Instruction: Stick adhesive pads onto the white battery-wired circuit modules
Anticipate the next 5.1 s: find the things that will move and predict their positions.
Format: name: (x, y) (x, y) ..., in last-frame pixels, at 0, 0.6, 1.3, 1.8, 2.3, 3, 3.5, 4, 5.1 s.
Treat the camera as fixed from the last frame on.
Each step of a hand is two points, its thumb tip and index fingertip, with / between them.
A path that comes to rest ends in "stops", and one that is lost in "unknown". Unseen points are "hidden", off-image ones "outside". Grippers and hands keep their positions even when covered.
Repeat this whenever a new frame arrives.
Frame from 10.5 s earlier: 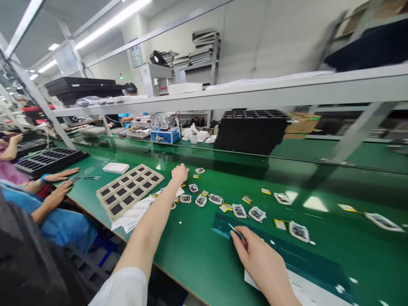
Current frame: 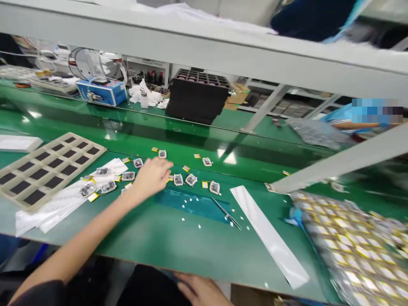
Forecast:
white adhesive pad sheet: (268, 235) (268, 235) (268, 235) (268, 235) (268, 235) (268, 235) (268, 235) (268, 235) (195, 234)
white circuit module with battery: (163, 154) (153, 151) (132, 192) (136, 193) (141, 195) stops
white circuit module with battery: (207, 162) (200, 154) (181, 164) (195, 174) stops
left hand: (173, 174)/(174, 173) (156, 157)/(157, 151) (137, 200)/(140, 192) unknown
right hand: (185, 283)/(182, 271) (190, 157)/(193, 151) (175, 165)/(176, 160) (257, 186)/(256, 181) (326, 267)/(341, 278) outside outside/(274, 304) (300, 281)/(322, 265) (194, 239)/(192, 222)

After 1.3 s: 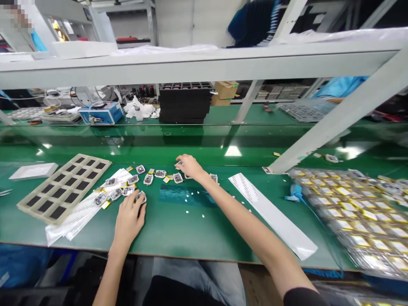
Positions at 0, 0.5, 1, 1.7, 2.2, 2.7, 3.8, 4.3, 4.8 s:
metal tweezers: (229, 197) (229, 197) (229, 197) (229, 197) (229, 197) (229, 197) (229, 197) (229, 193) (244, 163)
white adhesive pad sheet: (271, 214) (271, 214) (271, 214) (271, 214) (271, 214) (271, 214) (201, 223) (199, 222) (218, 221)
white circuit module with battery: (180, 164) (194, 170) stops
right hand: (175, 166)/(176, 161) (251, 171)/(250, 167) (322, 232)/(337, 239) outside/(273, 271) (293, 293)/(282, 275) (287, 240)/(304, 224) (200, 227)/(196, 213) (241, 197)/(239, 201) (247, 159)/(239, 169)

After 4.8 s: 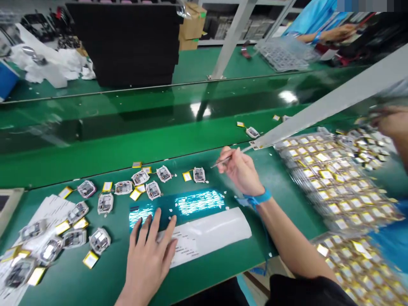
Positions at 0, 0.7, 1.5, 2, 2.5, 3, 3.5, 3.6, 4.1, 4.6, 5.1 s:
metal tweezers: (231, 156) (227, 162) hidden hidden hidden hidden (186, 247) (191, 242) (197, 233) (190, 224) (183, 196)
white adhesive pad sheet: (204, 235) (201, 244) stops
white circuit module with battery: (252, 133) (252, 133) (251, 126) (214, 157) (150, 210) (161, 216) (160, 221) (162, 220) (165, 224) (165, 229) (163, 227)
left hand: (166, 236)/(171, 216) (145, 225)/(139, 209) (163, 227)/(171, 213) (179, 198)/(171, 195) (160, 207)/(170, 204) (162, 217)/(165, 210) (159, 216)/(165, 217) (160, 214)/(166, 216) (168, 220)/(174, 210) (171, 222)/(175, 220) (171, 220)/(173, 215)
right hand: (237, 152)/(222, 162) (220, 159)/(212, 164) (241, 130)/(243, 127) unknown

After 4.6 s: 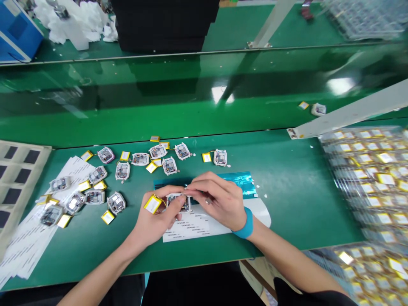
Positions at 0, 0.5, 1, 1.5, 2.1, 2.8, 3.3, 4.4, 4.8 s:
metal tweezers: (209, 200) (203, 172) (201, 207) (192, 213) (209, 188) (246, 218) (243, 221) (246, 218) (237, 211)
white circuit module with battery: (178, 202) (176, 201) (176, 196) (172, 198) (181, 203) (202, 237) (202, 236) (203, 226) (199, 222)
left hand: (187, 196)/(189, 195) (187, 194)/(187, 191) (182, 191)/(176, 187) (178, 193)/(171, 198) (185, 204)/(181, 198) (195, 236)/(201, 235) (194, 235)/(201, 234) (204, 234)/(205, 209) (200, 230)/(202, 207)
right hand: (189, 188)/(185, 189) (209, 155)/(192, 147) (194, 190)/(181, 183) (190, 198)/(176, 185) (183, 192)/(184, 196) (237, 212)/(222, 219) (227, 216)/(216, 219) (231, 213)/(217, 219) (222, 207)/(210, 216)

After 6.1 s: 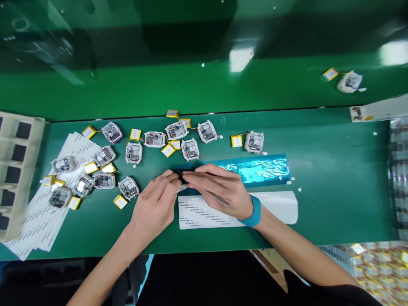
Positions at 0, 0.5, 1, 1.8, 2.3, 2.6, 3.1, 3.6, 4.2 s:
metal tweezers: (209, 192) (235, 194) (247, 205) (228, 227) (231, 228) (234, 220) (233, 211) (381, 118) (294, 75)
white circuit module with battery: (182, 187) (181, 177) (180, 163) (182, 175) (184, 177) (185, 175) (185, 176) (112, 92) (72, 100)
white circuit module with battery: (349, 82) (349, 82) (349, 82) (349, 82) (349, 82) (349, 82) (349, 82) (349, 82) (295, 87)
left hand: (172, 187)/(185, 184) (176, 197)/(192, 198) (175, 159)/(174, 157) (183, 172)/(168, 183) (186, 173)/(169, 186) (187, 172)/(177, 171) (192, 176)/(178, 171) (124, 90)/(108, 97) (193, 168)/(200, 162)
right hand: (194, 184)/(179, 182) (211, 175)/(203, 168) (227, 189)/(220, 184) (200, 206)/(193, 200) (202, 209)/(193, 203) (208, 203)/(198, 197) (211, 194)/(198, 190) (355, 107)/(317, 101) (280, 94)/(285, 92)

